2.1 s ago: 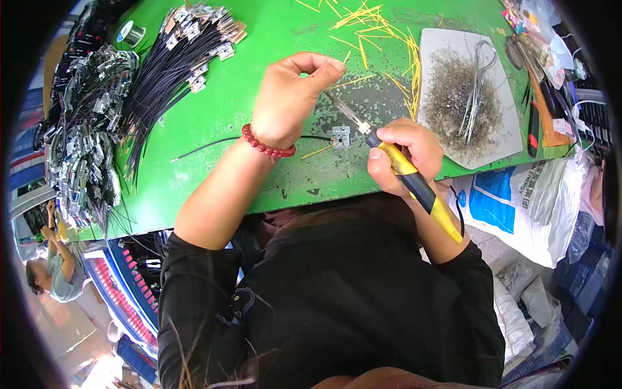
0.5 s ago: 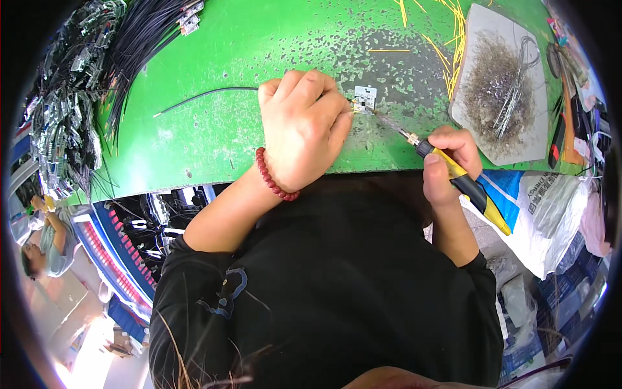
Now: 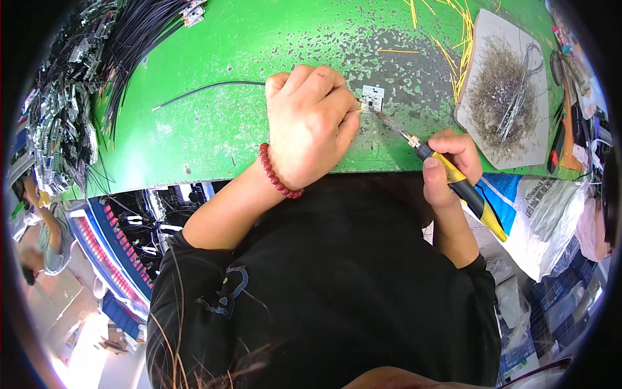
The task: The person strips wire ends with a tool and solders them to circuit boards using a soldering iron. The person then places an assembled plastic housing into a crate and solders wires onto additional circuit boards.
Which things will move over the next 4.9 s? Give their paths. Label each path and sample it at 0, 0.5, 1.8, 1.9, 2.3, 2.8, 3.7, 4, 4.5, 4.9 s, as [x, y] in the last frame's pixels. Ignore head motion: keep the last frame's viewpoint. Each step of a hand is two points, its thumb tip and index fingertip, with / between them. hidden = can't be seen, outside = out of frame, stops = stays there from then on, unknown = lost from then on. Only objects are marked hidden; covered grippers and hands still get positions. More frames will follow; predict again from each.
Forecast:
yellow and black soldering iron: [448, 173] [444, 147] [435, 143] [432, 144] [438, 152] [575, 254] [483, 183] [451, 142] [427, 158] [443, 148]
silvery curved module with black wires: hidden hidden hidden [52, 152] hidden [601, 190] [398, 25] [176, 22] [177, 82] [177, 82]
short yellow wire: [362, 106] hidden [339, 111] [339, 111] [339, 111] [339, 111] [339, 111] [339, 111] hidden hidden
left hand: [349, 109]/[347, 110] [345, 107]/[342, 107] [45, 151]/[37, 145] [50, 160]/[42, 151] unknown
right hand: [424, 157]/[433, 145] [417, 137]/[437, 114] [413, 108]/[414, 89] [411, 108]/[411, 88] [418, 112]/[421, 89] unknown

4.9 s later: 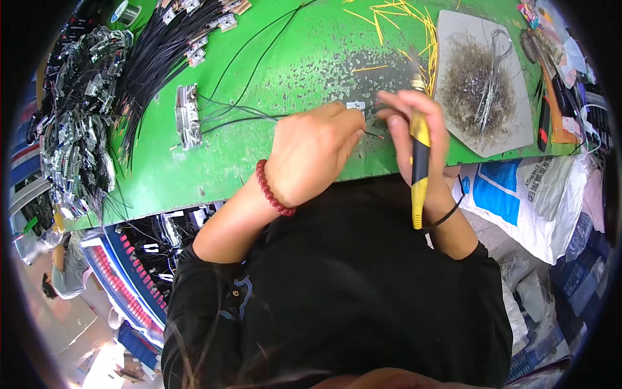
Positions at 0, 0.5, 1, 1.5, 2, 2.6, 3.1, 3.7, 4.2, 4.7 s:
yellow and black soldering iron: [420, 146] [422, 156] [428, 168] [427, 159] [419, 157] [511, 191] [512, 189] [449, 161] stops
left hand: [354, 136]/[354, 132] [364, 141]/[361, 137] [363, 140]/[358, 138] [361, 142]/[357, 141] [353, 135]/[354, 130] [348, 120]/[350, 116] [344, 117]/[346, 113] [351, 115]/[348, 114] stops
right hand: [392, 117]/[405, 96] [383, 138]/[403, 112] [390, 143]/[412, 123] [386, 137]/[405, 111] [386, 138]/[403, 113] [502, 167]/[506, 160] [506, 167]/[508, 163] [425, 143]/[430, 136] stops

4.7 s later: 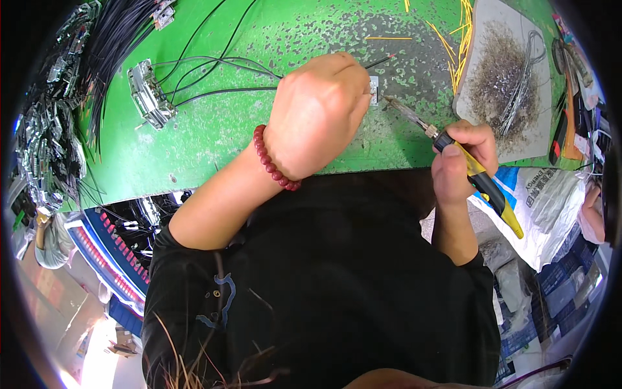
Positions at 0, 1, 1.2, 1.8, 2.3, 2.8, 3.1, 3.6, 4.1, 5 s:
yellow and black soldering iron: [466, 163] [472, 141] [444, 88] [436, 125] [463, 167] [447, 137] [441, 133] [476, 166] [462, 164] [460, 168]
left hand: [358, 91]/[356, 90] [357, 90]/[355, 89] [360, 91]/[358, 88] [375, 83]/[369, 74] [376, 102]/[372, 98] [373, 103]/[368, 98] [363, 102]/[358, 102] [352, 94]/[345, 96] unknown
right hand: [444, 144]/[452, 135] [437, 93]/[445, 61] [402, 55]/[415, 23] [395, 80]/[424, 62] [423, 118]/[448, 101] [397, 100]/[418, 70] [406, 95]/[420, 72] [456, 141]/[449, 120] [432, 145]/[442, 135] [430, 147]/[442, 136]

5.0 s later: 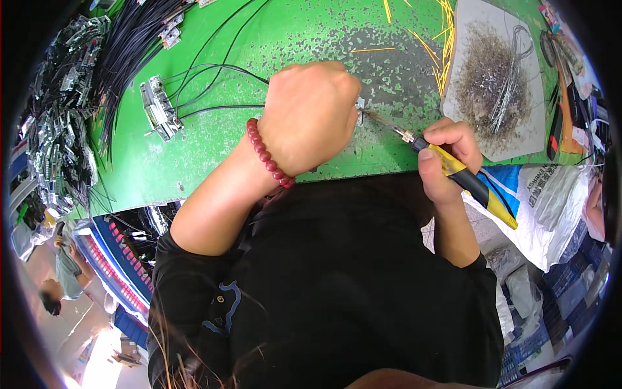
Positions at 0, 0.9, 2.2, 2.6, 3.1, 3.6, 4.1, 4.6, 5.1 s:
yellow and black soldering iron: [451, 167] [456, 153] [438, 113] [455, 137] [461, 126] [412, 149] [470, 167] [520, 199] [519, 200]
small white circuit board with black cable: [360, 110] [360, 110] [360, 110] [360, 110] [360, 110] [392, 127] [393, 115] stops
left hand: [344, 99]/[334, 102] [343, 102]/[333, 102] [364, 90]/[348, 83] [366, 85]/[356, 82] [371, 95]/[363, 86] [371, 116]/[366, 111] [373, 127]/[375, 123] [373, 128]/[377, 128] [375, 128]/[378, 129]
right hand: [419, 149]/[431, 138] [436, 143]/[443, 109] [386, 79]/[413, 46] [411, 93]/[449, 68] [422, 84]/[437, 57] [383, 135]/[389, 109] [451, 144]/[459, 107] [519, 177]/[521, 165] [513, 174]/[518, 166]

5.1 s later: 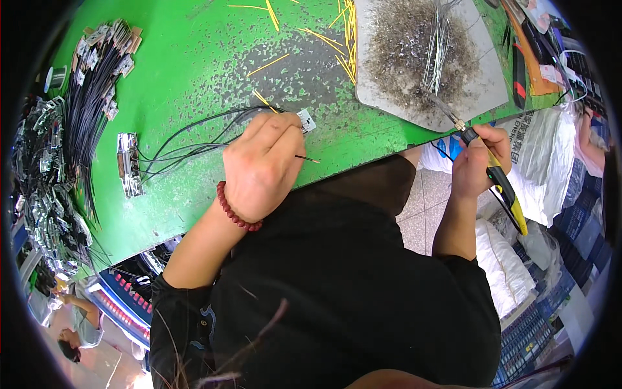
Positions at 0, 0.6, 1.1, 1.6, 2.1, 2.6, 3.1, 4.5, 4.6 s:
yellow and black soldering iron: [488, 163] [487, 161] [411, 165] [406, 166] [410, 164] [410, 158] [410, 150] stops
left hand: [296, 138]/[294, 140] [296, 137]/[294, 133] [298, 132]/[295, 131] [298, 135]/[296, 132] [297, 132]/[296, 132] [294, 131]/[292, 130] [295, 119]/[287, 117] stops
right hand: [474, 136]/[477, 126] [477, 135]/[479, 125] [391, 160]/[394, 141] [383, 160]/[389, 142] [390, 157]/[395, 139] [386, 148]/[395, 132] [382, 142]/[389, 129] stops

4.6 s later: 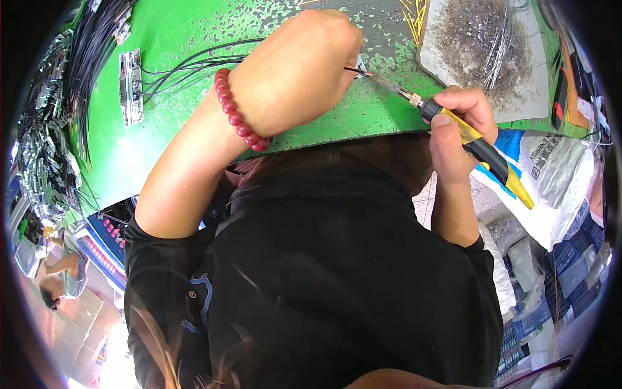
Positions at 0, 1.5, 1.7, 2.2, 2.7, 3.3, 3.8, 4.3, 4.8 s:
yellow and black soldering iron: [461, 131] [427, 99] [425, 99] [424, 91] [450, 107] [521, 170] [497, 155] [464, 140] [465, 138]
right hand: [434, 114]/[442, 99] [386, 65]/[396, 36] [385, 72]/[395, 39] [376, 61]/[385, 26] [414, 67]/[427, 37] [516, 146]/[522, 137] [489, 136]/[492, 125] [443, 118]/[447, 104] [439, 118]/[445, 107]

